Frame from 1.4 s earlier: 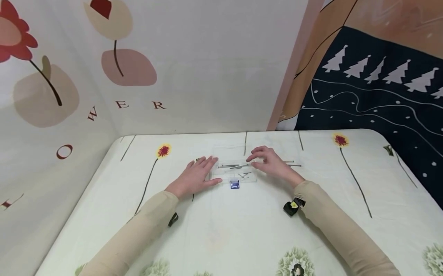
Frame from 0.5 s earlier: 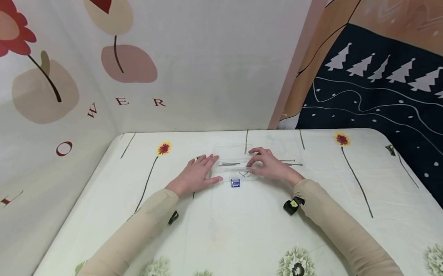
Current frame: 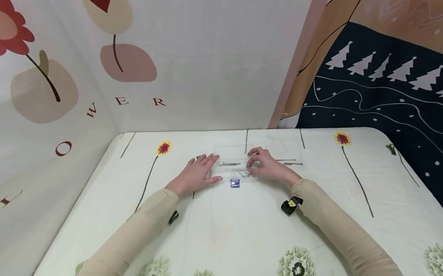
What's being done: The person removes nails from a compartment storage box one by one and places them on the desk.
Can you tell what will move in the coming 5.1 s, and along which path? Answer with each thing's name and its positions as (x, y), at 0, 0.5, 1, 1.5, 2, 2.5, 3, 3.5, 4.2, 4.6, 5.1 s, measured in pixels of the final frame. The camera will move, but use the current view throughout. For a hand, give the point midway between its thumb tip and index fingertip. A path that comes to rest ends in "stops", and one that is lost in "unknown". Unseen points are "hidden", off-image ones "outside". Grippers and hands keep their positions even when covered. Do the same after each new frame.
long metal nail: (238, 169) (239, 169) (239, 169) (238, 169) (238, 169) (238, 169) (240, 167) (242, 168) (250, 165) (258, 164) (268, 160)
right hand: (243, 171) (243, 170) (244, 169) (245, 171) (245, 171) (243, 171) (243, 170) (243, 170) (247, 165) (254, 162) (265, 159)

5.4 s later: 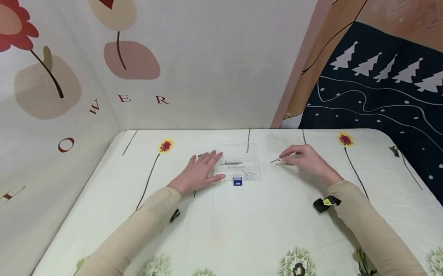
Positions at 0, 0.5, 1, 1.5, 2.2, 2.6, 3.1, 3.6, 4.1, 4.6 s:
long metal nail: (279, 159) (289, 159) (295, 161) (298, 163) stops
right hand: (276, 157) (288, 157) (296, 158) (300, 158) (293, 158) (285, 158) (271, 158) (255, 158) (243, 158) (233, 162)

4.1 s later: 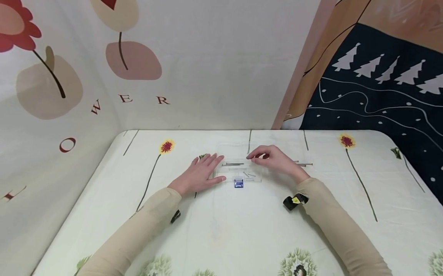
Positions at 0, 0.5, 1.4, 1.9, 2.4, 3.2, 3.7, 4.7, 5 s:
long metal nail: hidden hidden hidden hidden hidden (234, 164) (234, 165) (239, 166) (242, 162)
right hand: (244, 159) (234, 163) (230, 168) (228, 171) (228, 172) (231, 167) (232, 168) (231, 168) (232, 163)

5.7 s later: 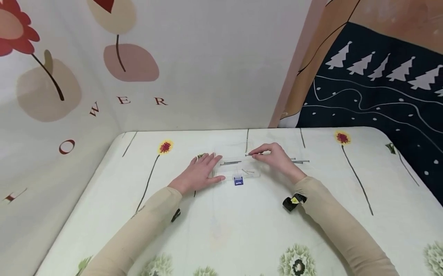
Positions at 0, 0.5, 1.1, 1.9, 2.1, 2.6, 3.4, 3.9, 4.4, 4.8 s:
long metal nail: (254, 154) (272, 155) (288, 158) (289, 167) stops
right hand: (246, 156) (265, 155) (279, 158) (282, 160) (287, 157) (292, 155) (265, 155) (245, 157) (234, 158) (227, 163)

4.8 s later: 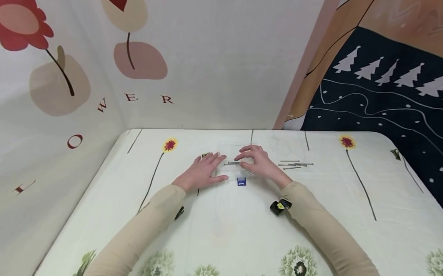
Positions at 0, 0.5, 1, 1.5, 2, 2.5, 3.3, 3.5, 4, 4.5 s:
right hand: (232, 163) (228, 165) (227, 168) (228, 170) (228, 171) (225, 170) (223, 171) (223, 170) (223, 171) (225, 164)

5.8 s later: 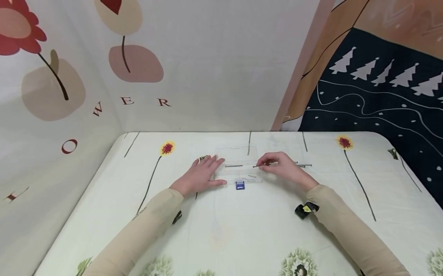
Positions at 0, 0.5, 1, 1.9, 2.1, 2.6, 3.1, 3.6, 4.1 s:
long metal nail: (261, 166) (275, 165) (288, 164) (297, 174) (297, 174) (297, 174) (297, 174) hidden hidden
right hand: (253, 166) (266, 166) (279, 165) (291, 166) (292, 163) (282, 162) (269, 163) (261, 165) (251, 163)

